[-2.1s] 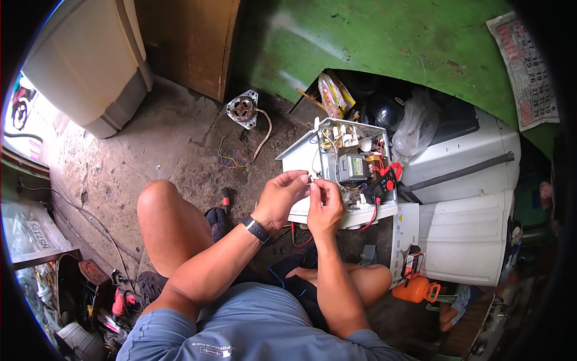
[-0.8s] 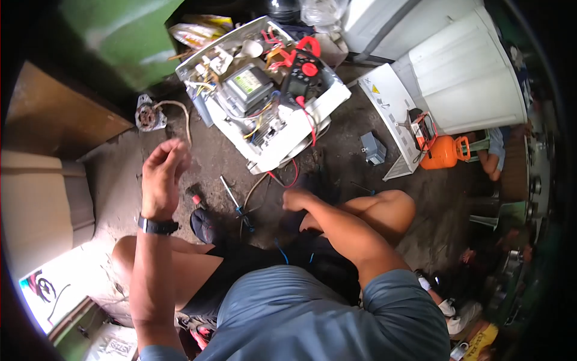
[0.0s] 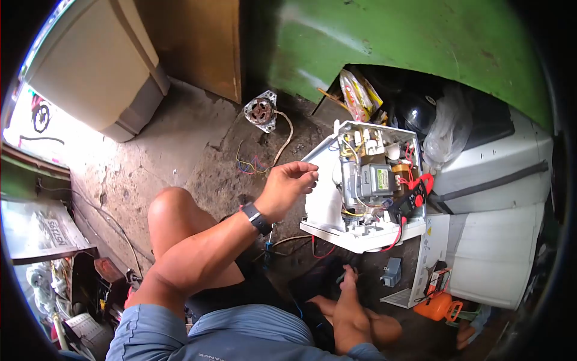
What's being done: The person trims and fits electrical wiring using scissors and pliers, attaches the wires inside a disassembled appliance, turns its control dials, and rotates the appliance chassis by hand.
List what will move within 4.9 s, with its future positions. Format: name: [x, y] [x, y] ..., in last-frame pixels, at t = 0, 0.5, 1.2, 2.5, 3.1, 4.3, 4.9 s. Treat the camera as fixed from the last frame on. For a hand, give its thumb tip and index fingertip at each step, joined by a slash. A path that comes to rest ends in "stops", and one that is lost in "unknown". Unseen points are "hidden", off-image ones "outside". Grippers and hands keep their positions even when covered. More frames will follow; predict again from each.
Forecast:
long-nose pliers with gray and teal handles: hidden [405, 267] [301, 239] [304, 223] [308, 225] [318, 224] [336, 224]
small fuse: hidden hidden [314, 164] [318, 177] [321, 181] hidden hidden
left hand: [316, 174]/[318, 171] [310, 162]/[313, 160] [309, 169]/[312, 163] [311, 179]/[312, 173] [312, 182]/[313, 176] [348, 131]/[341, 102] [359, 122]/[354, 121]
right hand: [345, 265]/[352, 265] [414, 274]/[412, 271] [293, 259]/[287, 254] [290, 242]/[290, 234] [295, 247]/[294, 237] [309, 243]/[308, 237] [327, 241]/[326, 234]

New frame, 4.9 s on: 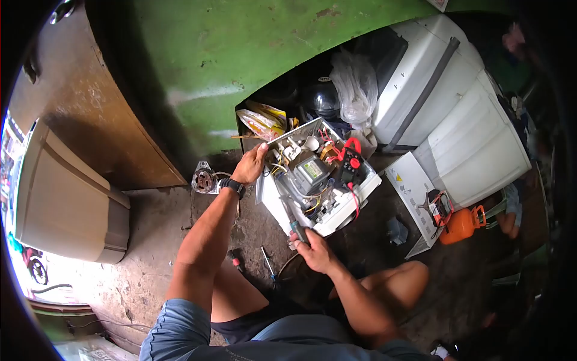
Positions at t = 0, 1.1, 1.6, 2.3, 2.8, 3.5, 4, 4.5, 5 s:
white microwave oven with cover removed: [316, 178] [325, 178] [323, 182] [326, 186] [327, 188] [329, 182] stops
long-nose pliers with gray and teal handles: [295, 226] [311, 210] [286, 194] [282, 193] [278, 194] [277, 198] stops
left hand: [264, 144]/[265, 145] [291, 161]/[288, 142] [286, 161]/[288, 149] [285, 164]/[283, 152] [284, 166]/[284, 154] [280, 178]/[279, 160] [281, 176]/[275, 161] stops
right hand: [297, 242]/[294, 237] [310, 223]/[305, 220] [285, 196]/[281, 199] [278, 189]/[275, 195] [274, 184]/[271, 191] [274, 181]/[271, 191] [276, 182]/[273, 192] [266, 194]/[267, 198] [268, 196]/[269, 198]

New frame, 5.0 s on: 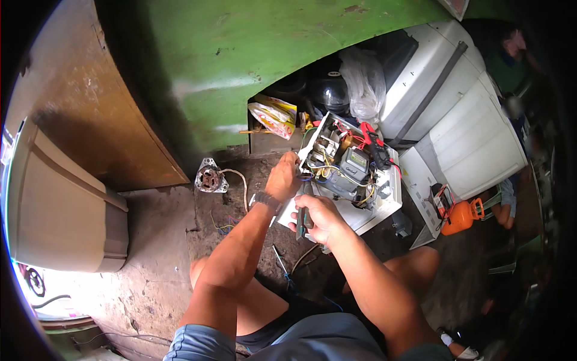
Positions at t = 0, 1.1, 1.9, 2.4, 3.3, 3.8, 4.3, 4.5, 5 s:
white microwave oven with cover removed: [343, 178] [344, 183] [342, 183] [341, 186] [351, 190] stops
long-nose pliers with gray and teal handles: [305, 203] [307, 204] [315, 205] [318, 261] [318, 281] stops
right hand: [296, 201]/[295, 202] [302, 203]/[296, 200] [311, 203]/[304, 205] [324, 275]/[319, 268] [320, 208]/[317, 176] [315, 200]/[313, 175] stops

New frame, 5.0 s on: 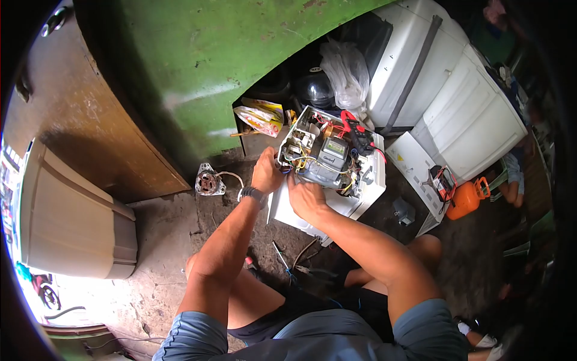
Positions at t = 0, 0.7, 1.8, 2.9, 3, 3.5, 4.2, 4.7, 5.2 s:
white microwave oven with cover removed: [328, 173] [330, 168] [326, 171] [318, 165] [317, 166] [316, 170] [309, 162] [305, 160] [299, 164]
red and black clamp meter with leads: [356, 134] [356, 134] [368, 141] [345, 142] [348, 143] [388, 134] [367, 158] [360, 165] [389, 170]
left hand: [290, 165]/[278, 156] [287, 169]/[277, 154] [286, 151]/[290, 132] [264, 164]/[251, 137] [254, 173]/[236, 147] [338, 213]/[317, 199] [296, 207]/[278, 191] [282, 202]/[265, 186] [310, 261]/[301, 256]
right hand: [299, 192]/[295, 168] [312, 233]/[299, 213] [359, 152]/[380, 137] [334, 158]/[355, 137] [337, 156]/[356, 135] [398, 134]/[392, 131] [374, 163]/[372, 154] [372, 169]/[365, 162] [405, 168]/[394, 169]

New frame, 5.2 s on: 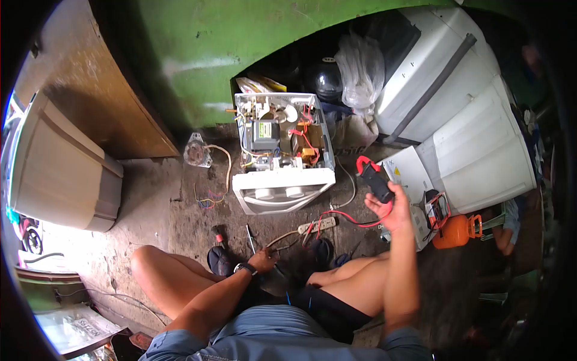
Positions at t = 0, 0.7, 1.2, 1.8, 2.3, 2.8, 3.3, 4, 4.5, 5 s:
red and black clamp meter with leads: [375, 180] [374, 244] [363, 251] stops
white power cord with plug: [334, 208] [334, 208] [334, 208] [334, 208] [334, 208] [334, 208] [334, 208] [336, 208] [337, 206] [330, 221]
left hand: [276, 254]/[269, 246] [285, 258]/[281, 266] [278, 266]/[264, 252] [265, 259]/[266, 254] [261, 258]/[261, 250] [236, 252]/[232, 245] [253, 249]/[252, 242] [285, 284]/[289, 268] [271, 292]/[274, 281] [289, 264]/[286, 254]
right hand: [392, 183]/[380, 180] [387, 254]/[379, 248] [369, 265]/[366, 263] [377, 256]/[378, 253] [327, 237]/[333, 233] [313, 231]/[319, 228] [389, 244]/[390, 246] [338, 203]/[341, 203] [341, 198]/[341, 201] [327, 218]/[333, 219]

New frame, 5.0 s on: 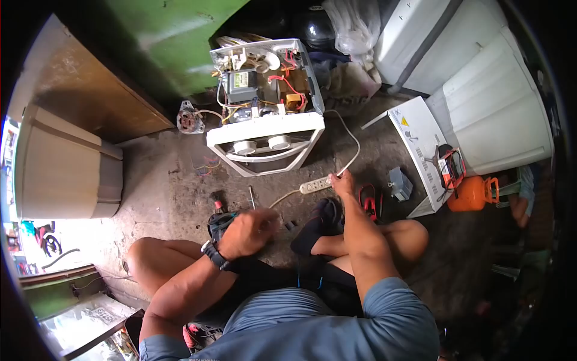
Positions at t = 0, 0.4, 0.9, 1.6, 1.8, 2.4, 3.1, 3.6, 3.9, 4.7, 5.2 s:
left hand: [277, 226]/[275, 215] [265, 176]/[271, 182] [278, 139]/[287, 150] [271, 140]/[289, 149] [272, 140]/[288, 151] [273, 142]/[286, 151] [280, 141]/[286, 149] [282, 141]/[285, 148] [279, 139]/[284, 148] [255, 313]/[255, 307] [211, 349]/[214, 340]
right hand: [330, 175]/[337, 175] [330, 172]/[336, 172] [332, 176]/[338, 174] [325, 177]/[333, 176] [326, 176]/[334, 176] [322, 181]/[328, 178] [320, 192]/[336, 181] [315, 201]/[330, 189] [309, 211]/[320, 204] [314, 202]/[323, 205] [316, 195]/[324, 192]

